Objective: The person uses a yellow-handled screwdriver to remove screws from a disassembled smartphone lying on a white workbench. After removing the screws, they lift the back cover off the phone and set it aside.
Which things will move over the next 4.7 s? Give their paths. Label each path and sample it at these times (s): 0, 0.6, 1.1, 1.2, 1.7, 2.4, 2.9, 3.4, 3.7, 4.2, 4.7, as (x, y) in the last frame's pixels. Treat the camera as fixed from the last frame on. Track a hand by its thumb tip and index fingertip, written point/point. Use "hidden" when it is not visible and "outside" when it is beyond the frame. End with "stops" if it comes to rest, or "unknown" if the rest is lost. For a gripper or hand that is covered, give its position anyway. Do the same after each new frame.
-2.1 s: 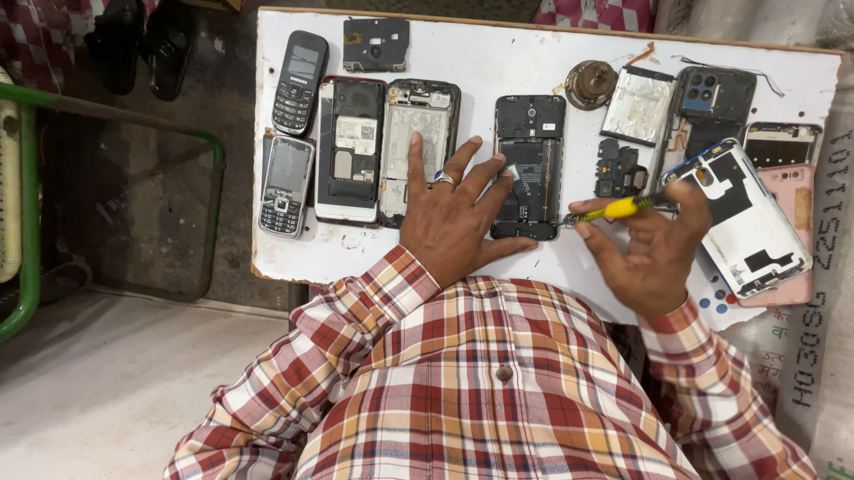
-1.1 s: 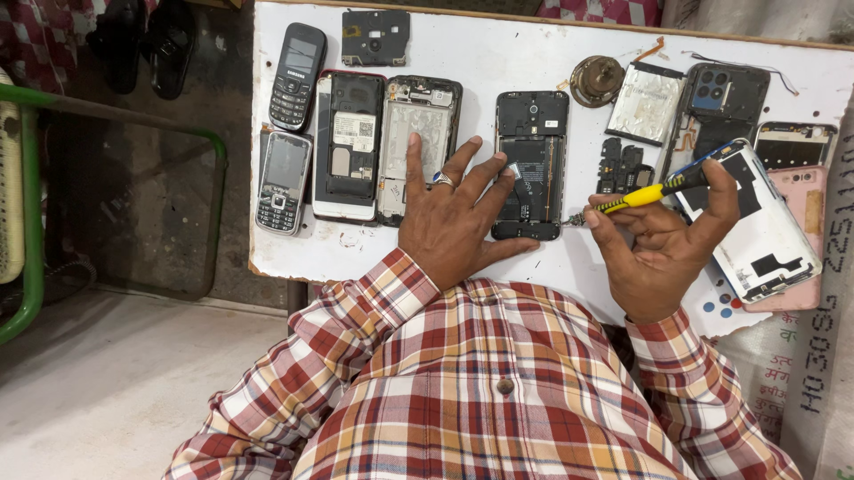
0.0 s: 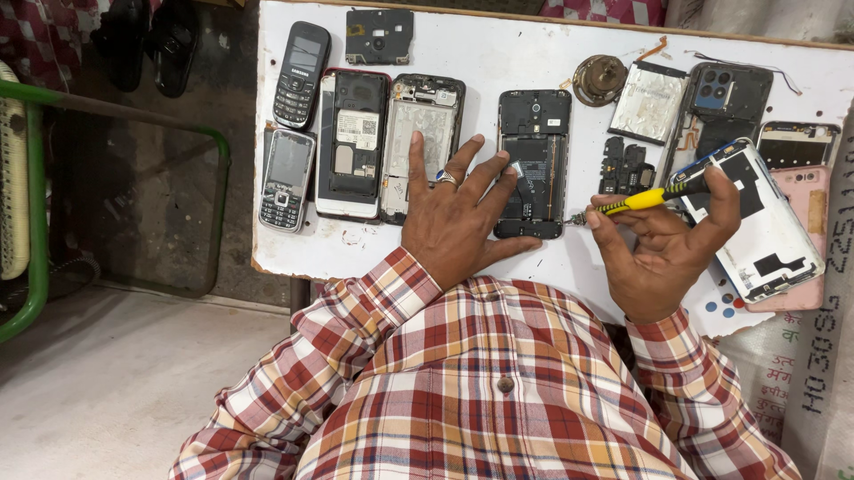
yellow-handled screwdriver: (643, 200) (626, 207) (614, 211) (617, 208) (625, 212) (622, 213) (630, 215) (632, 210) (627, 212) (607, 230) (605, 226)
black smartphone with exposed back: (532, 164) (531, 166) (518, 171) (518, 171) (518, 171) (506, 173) stops
left hand: (538, 250)/(508, 180) (536, 251)/(508, 180) (529, 162)/(496, 88) (507, 45)/outside (485, 32)/(432, 51) (524, 266)/(520, 187) (519, 261)/(521, 193) stops
right hand: (600, 214)/(700, 178) (591, 225)/(669, 181) (580, 230)/(659, 181) (581, 229)/(660, 180) (590, 226)/(674, 186) (589, 224)/(672, 186) (588, 225)/(691, 193) (591, 224)/(690, 189) (585, 223)/(687, 185) (565, 238)/(659, 216) (568, 239)/(645, 218)

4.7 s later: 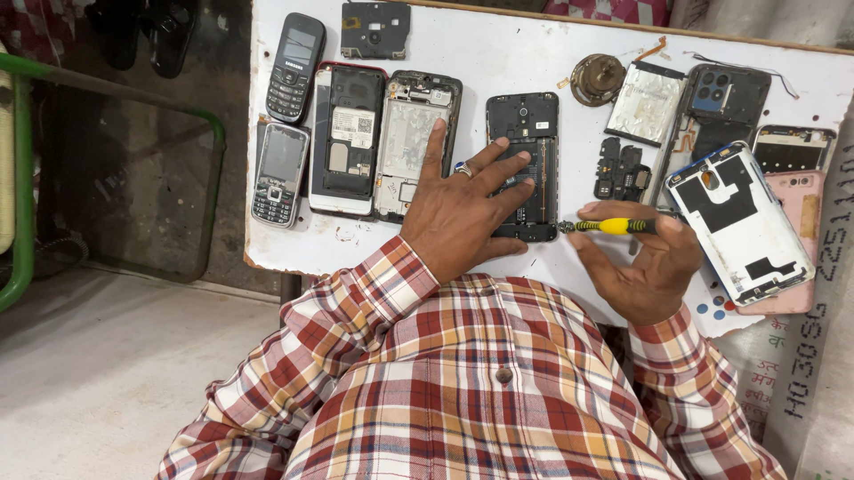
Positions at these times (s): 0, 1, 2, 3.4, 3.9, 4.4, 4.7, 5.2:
yellow-handled screwdriver: (614, 225) (602, 219) (611, 214) (616, 206) (638, 203) (636, 202) (644, 205) (643, 207)
right hand: (575, 237)/(656, 218) (572, 237)/(633, 198) (577, 225)/(655, 186) (586, 232)/(657, 179) (603, 220)/(696, 176) (601, 220)/(691, 181) (606, 219)/(699, 185) (607, 220)/(699, 184)

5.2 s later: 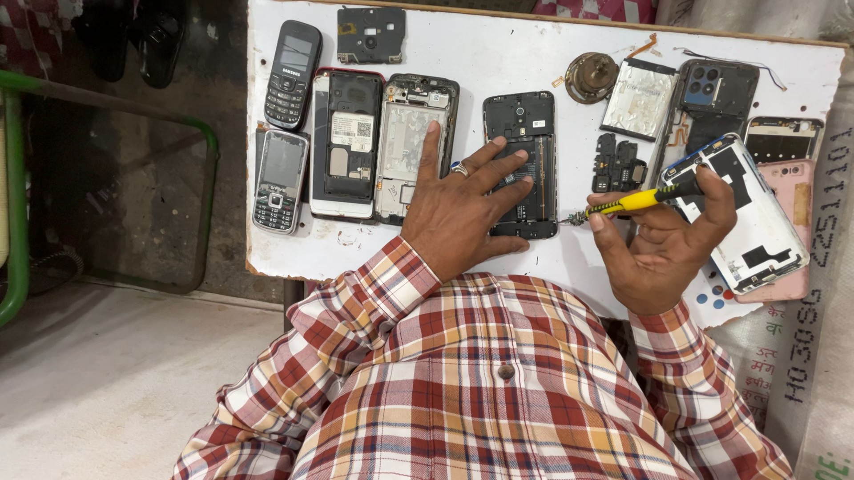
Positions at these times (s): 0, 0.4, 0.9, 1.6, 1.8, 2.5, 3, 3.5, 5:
yellow-handled screwdriver: (636, 201) (654, 201) (649, 198) (645, 203) (643, 204) (657, 205) (640, 212) (665, 213) (605, 231)
left hand: (522, 255)/(526, 188) (533, 257)/(531, 198) (555, 240)/(537, 233) (552, 249)/(536, 241) (554, 246)/(540, 238) (559, 257)/(549, 238) (557, 256)/(538, 249) (533, 259)/(532, 224) (526, 244)/(531, 209)
right hand: (601, 215)/(691, 177) (610, 216)/(723, 179) (606, 219)/(718, 180) (600, 223)/(709, 182) (598, 222)/(710, 183) (612, 226)/(726, 186) (597, 230)/(704, 187) (621, 225)/(732, 198) (577, 233)/(641, 222)

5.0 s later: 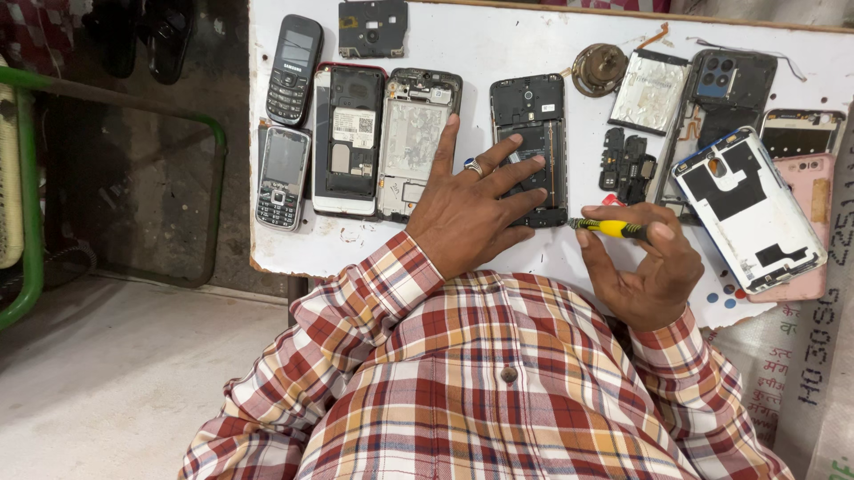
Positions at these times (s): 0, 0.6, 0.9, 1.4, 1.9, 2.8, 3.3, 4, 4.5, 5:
yellow-handled screwdriver: (612, 228) (614, 219) (618, 219) (624, 215) (629, 212) (626, 213) (628, 211) (627, 210) (635, 202) (657, 196)
left hand: (532, 240)/(537, 204) (529, 237)/(534, 202) (529, 239)/(534, 201) (528, 239)/(532, 202) (527, 239)/(534, 201) (524, 240)/(531, 202) (524, 240)/(531, 202) (524, 240)/(531, 202) (524, 239)/(531, 201) (515, 167)/(514, 106)
right hand: (583, 229)/(649, 219) (588, 227)/(658, 199) (578, 220)/(666, 202) (587, 220)/(679, 200) (596, 220)/(677, 199) (588, 223)/(676, 201) (586, 220)/(680, 189) (585, 225)/(682, 199) (592, 218)/(688, 177) (637, 204)/(729, 167)

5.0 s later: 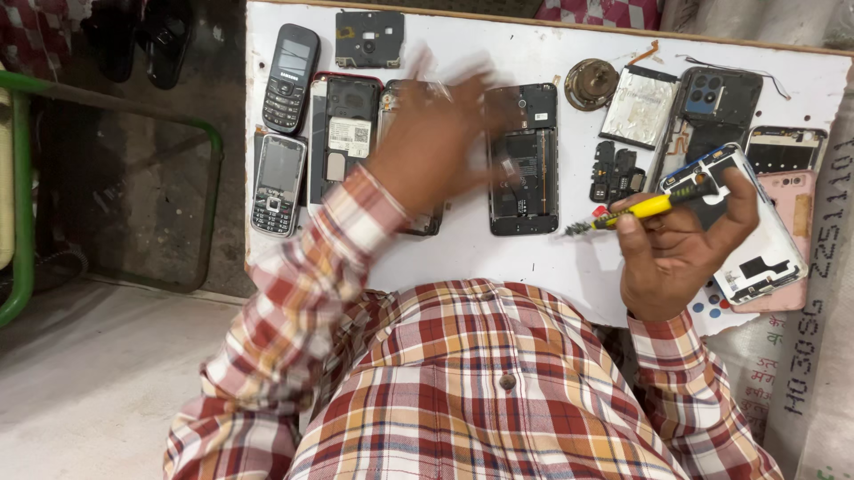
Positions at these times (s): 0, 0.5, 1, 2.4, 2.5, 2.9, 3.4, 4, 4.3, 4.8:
yellow-handled screwdriver: (649, 207) (674, 200) (667, 198) (641, 206) (641, 206) (639, 207) (626, 218) (616, 223) (618, 214) (614, 212)
left hand: (512, 176)/(512, 116) (419, 15)/(386, 28) (512, 226)/(522, 160) (518, 239)/(520, 168) unknown
right hand: (629, 214)/(717, 180) (656, 213)/(750, 181) (650, 210)/(742, 182) (622, 208)/(704, 205) (622, 208)/(705, 205) (619, 208)/(702, 205) (608, 219)/(684, 216) (578, 220)/(672, 205) (581, 216)/(679, 193) (580, 223)/(665, 194)

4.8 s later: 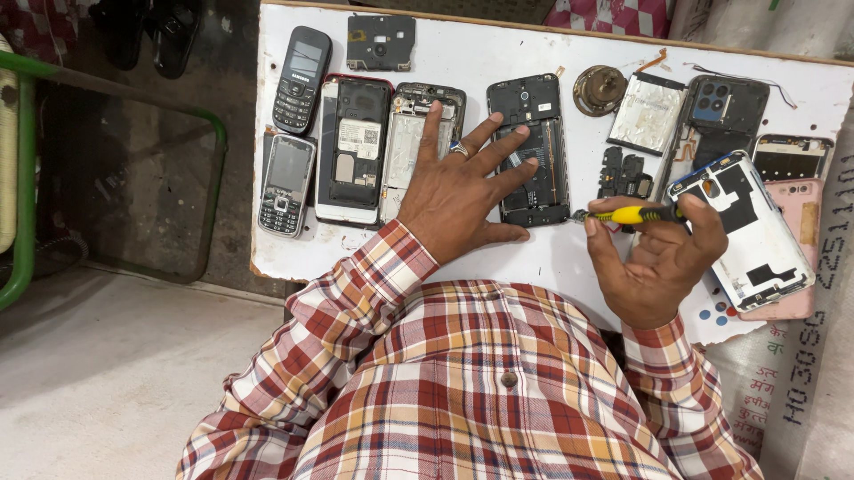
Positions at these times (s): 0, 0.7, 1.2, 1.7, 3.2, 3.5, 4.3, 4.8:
yellow-handled screwdriver: (627, 215) (627, 209) (630, 215) (632, 215) (644, 209) (646, 208) (633, 213) (634, 213)
right hand: (591, 225)/(681, 197) (597, 217)/(687, 190) (601, 215)/(693, 206) (592, 217)/(692, 200) (605, 210)/(707, 193) (607, 213)/(708, 198) (593, 222)/(688, 209) (592, 216)/(693, 197)

